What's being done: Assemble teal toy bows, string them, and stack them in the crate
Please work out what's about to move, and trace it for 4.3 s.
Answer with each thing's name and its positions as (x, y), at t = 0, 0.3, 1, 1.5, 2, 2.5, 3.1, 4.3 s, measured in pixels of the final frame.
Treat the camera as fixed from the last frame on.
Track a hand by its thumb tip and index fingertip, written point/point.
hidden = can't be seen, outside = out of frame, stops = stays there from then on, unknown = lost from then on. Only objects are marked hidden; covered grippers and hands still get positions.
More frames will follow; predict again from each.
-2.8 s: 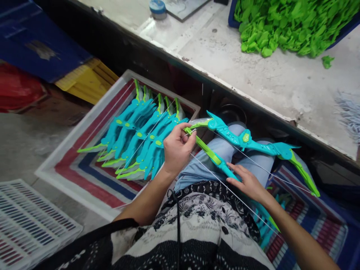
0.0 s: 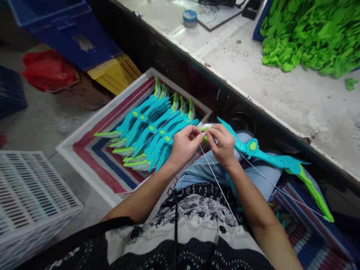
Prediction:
teal toy bow with green tips: (234, 187) (231, 172) (233, 193) (244, 192) stops
teal toy bow with green tips: (253, 147) (253, 147) (253, 147) (264, 155) (271, 156) (282, 159) (271, 160) (272, 161)
left hand: (205, 134)/(203, 136) (196, 145)/(198, 145) (185, 151)/(185, 151) (227, 137)/(224, 140) (227, 135)/(228, 135) (227, 124)/(222, 127) (212, 105)/(213, 108) (214, 103)/(213, 105)
right hand: (207, 132)/(202, 134) (197, 142)/(193, 143) (206, 146)/(205, 145) (249, 149)/(251, 141) (251, 149)/(253, 142) (255, 158)/(252, 156) stops

